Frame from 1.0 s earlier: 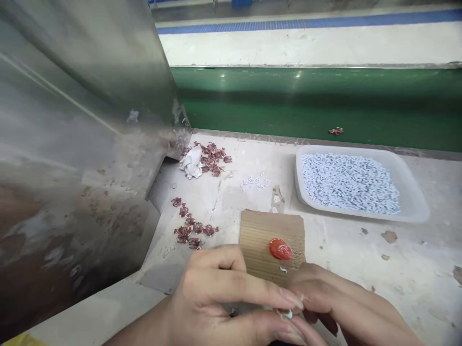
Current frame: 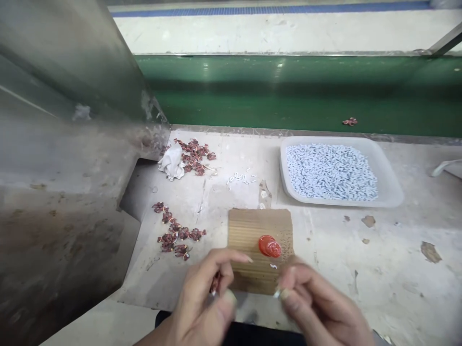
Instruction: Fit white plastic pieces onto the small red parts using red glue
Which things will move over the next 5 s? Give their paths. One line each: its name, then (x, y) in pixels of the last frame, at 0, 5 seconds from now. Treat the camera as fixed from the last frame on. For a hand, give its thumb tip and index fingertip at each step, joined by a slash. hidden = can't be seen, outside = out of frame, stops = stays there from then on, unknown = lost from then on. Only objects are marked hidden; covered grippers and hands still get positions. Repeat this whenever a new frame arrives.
left hand: (231, 294)/(242, 263) (259, 97)/(253, 95)
right hand: (284, 282)/(279, 295) (339, 175)/(331, 173)

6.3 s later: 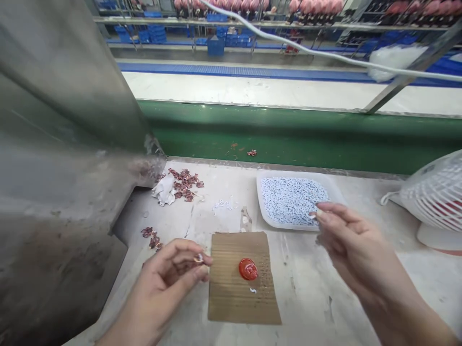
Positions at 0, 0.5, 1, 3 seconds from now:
bunch of small red parts: (196, 259) (203, 300) (148, 264) (204, 290)
small white plastic piece: (313, 214) (243, 281) hidden hidden
left hand: (204, 263)/(205, 258) (252, 300)/(252, 296) (164, 252)/(171, 251) (217, 299)/(224, 286)

